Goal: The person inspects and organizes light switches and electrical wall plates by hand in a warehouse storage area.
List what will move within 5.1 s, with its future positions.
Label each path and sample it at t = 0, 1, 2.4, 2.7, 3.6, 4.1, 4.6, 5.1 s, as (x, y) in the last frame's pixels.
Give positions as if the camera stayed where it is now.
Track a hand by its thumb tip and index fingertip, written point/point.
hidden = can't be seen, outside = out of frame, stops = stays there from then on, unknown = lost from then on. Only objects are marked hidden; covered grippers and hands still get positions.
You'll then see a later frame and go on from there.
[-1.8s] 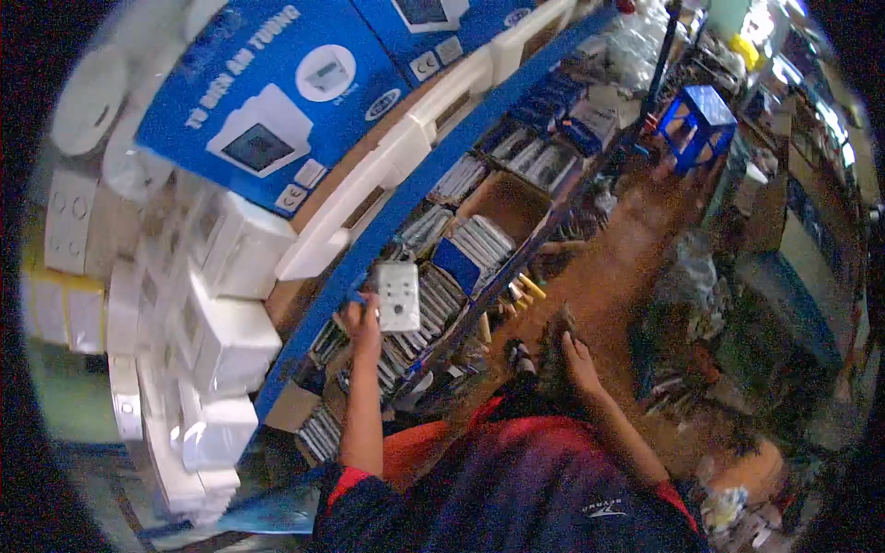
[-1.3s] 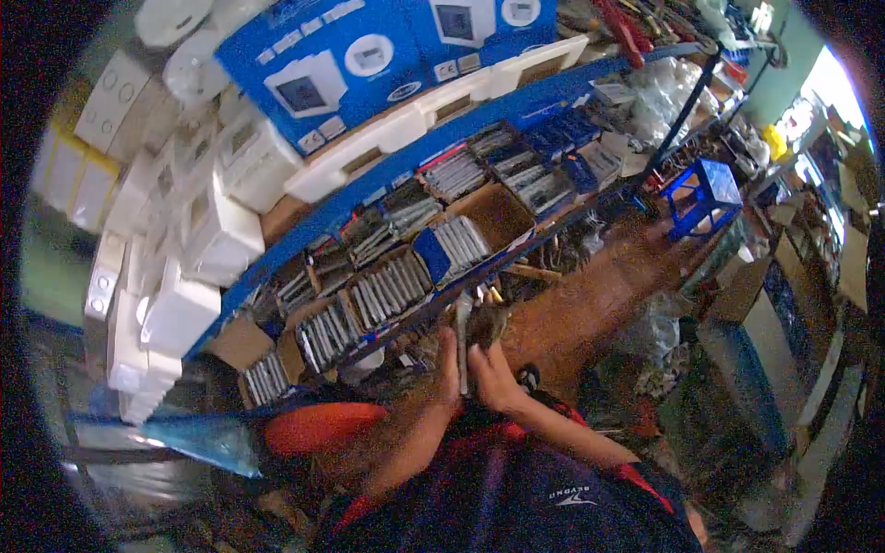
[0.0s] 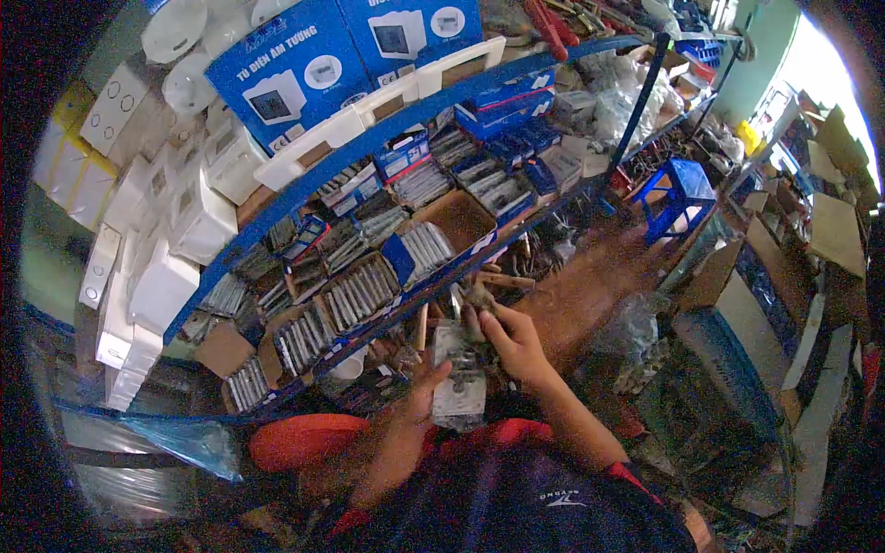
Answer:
white socket plate in clear plastic wrap: (459, 376) (477, 388) (469, 390) (476, 404) (492, 397) (493, 395) (494, 401) (474, 387)
dark brownish cleaning rag: (477, 310) (505, 326) (508, 320) (439, 344) (477, 352) (513, 335) (478, 353) (516, 321)
left hand: (450, 365)/(458, 342) (447, 351)/(448, 349) (435, 353)/(438, 350) (450, 361)/(452, 350) (462, 360)/(465, 351) (460, 362)/(463, 364) (464, 366)/(469, 356) (448, 357)/(451, 353)
right hand: (483, 317)/(476, 318) (501, 336)/(501, 329) (508, 320)/(505, 317) (460, 361)/(455, 323) (477, 370)/(473, 329) (515, 354)/(506, 316) (482, 368)/(476, 347) (514, 343)/(511, 330)

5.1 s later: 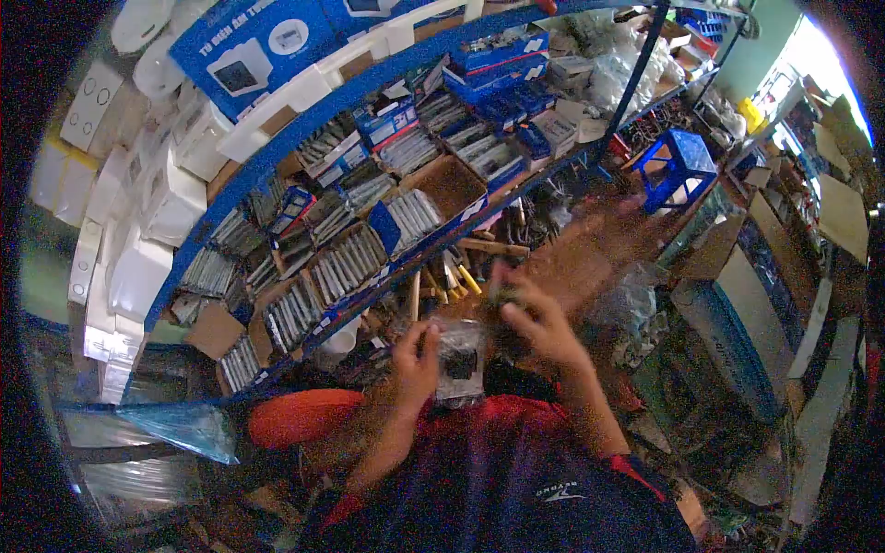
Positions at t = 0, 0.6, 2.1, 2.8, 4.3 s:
white socket plate in clear plastic wrap: (459, 362) (462, 374) (452, 333) (474, 347) (481, 306)
dark brownish cleaning rag: (503, 292) (524, 265) (508, 285) (454, 306) (465, 327)
left hand: (431, 330)/(434, 326) (437, 338)/(441, 337) (393, 360)/(412, 321) (458, 333)/(454, 311) (489, 353)/(473, 312)
right hand: (501, 315)/(498, 301) (519, 278)/(524, 267) (504, 303)/(504, 282) (470, 313)/(462, 286) (483, 325)/(487, 312)

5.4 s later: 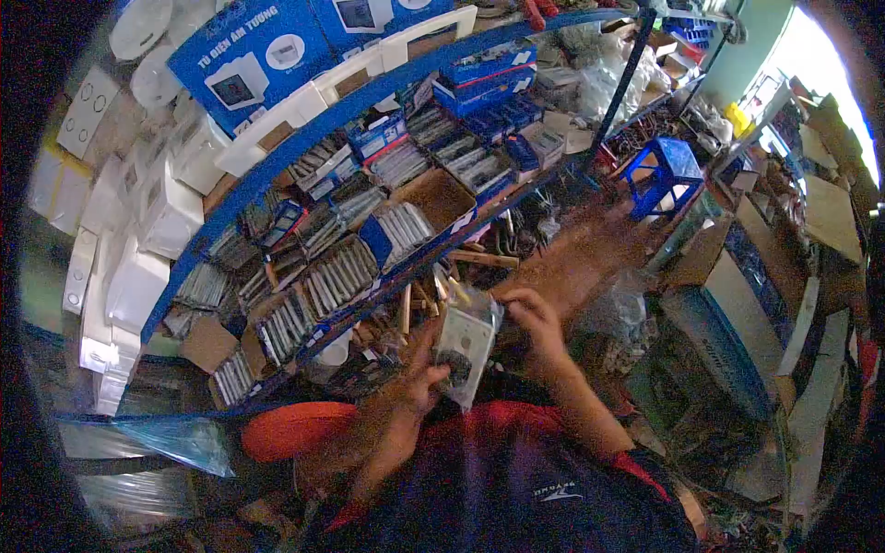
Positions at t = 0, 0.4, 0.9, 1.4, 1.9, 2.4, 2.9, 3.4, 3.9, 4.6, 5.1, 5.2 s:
white socket plate in clear plastic wrap: (463, 350) (437, 322) (421, 339) (451, 349) (433, 344) (394, 323) (345, 257) hidden hidden hidden hidden hidden
dark brownish cleaning rag: (506, 321) (477, 301) (423, 265) (442, 283) (413, 278) (379, 267) (386, 344) (423, 329) (427, 327) (427, 323) (432, 324) (435, 325)
left hand: (448, 369)/(447, 327) (410, 322)/(420, 296) (410, 342)/(431, 311) (429, 322)/(449, 303) (409, 321)/(427, 304) (372, 311)/(390, 298) (331, 260)/(339, 252) (308, 233)/(300, 223) (313, 216)/(317, 207) (316, 230)/(319, 217) (331, 233)/(324, 228) (325, 232)/(322, 227)
right hand: (505, 310)/(499, 306) (450, 393)/(451, 337) (420, 372)/(404, 323) (451, 310)/(432, 262) (434, 322)/(400, 285) (388, 321)/(368, 285) (395, 348)/(394, 334) (432, 324)/(433, 319) (432, 325)/(436, 323) (432, 325)/(436, 321) (440, 326)/(442, 323) (441, 327)/(444, 323)

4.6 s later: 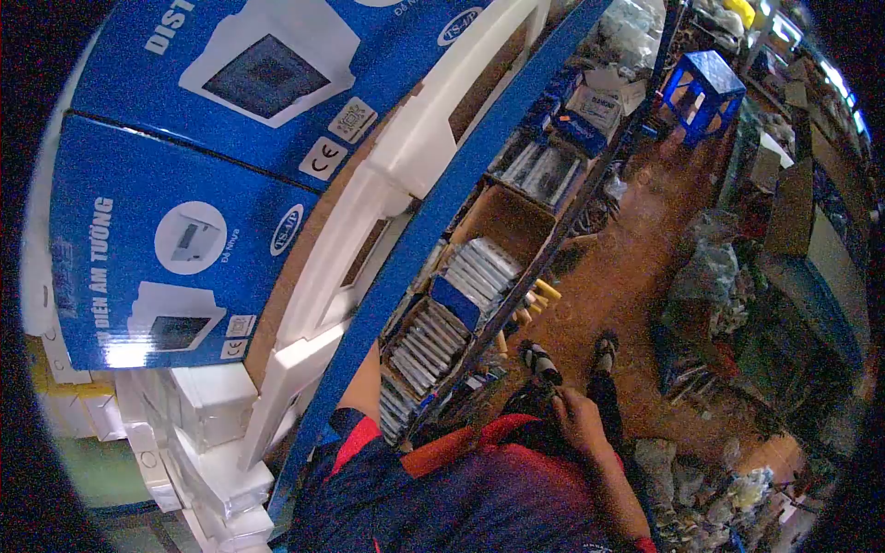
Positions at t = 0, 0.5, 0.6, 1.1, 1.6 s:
dark brownish cleaning rag: (550, 398) (556, 397) (559, 397) (572, 405) hidden
left hand: (376, 294)/(373, 278) (398, 308)/(387, 300) (390, 306)/(383, 298) (378, 311)/(364, 293) (379, 311)/(361, 291)
right hand: (557, 401)/(559, 391) (565, 398)/(565, 391) (567, 399)/(568, 390) (576, 402)/(578, 392) unknown

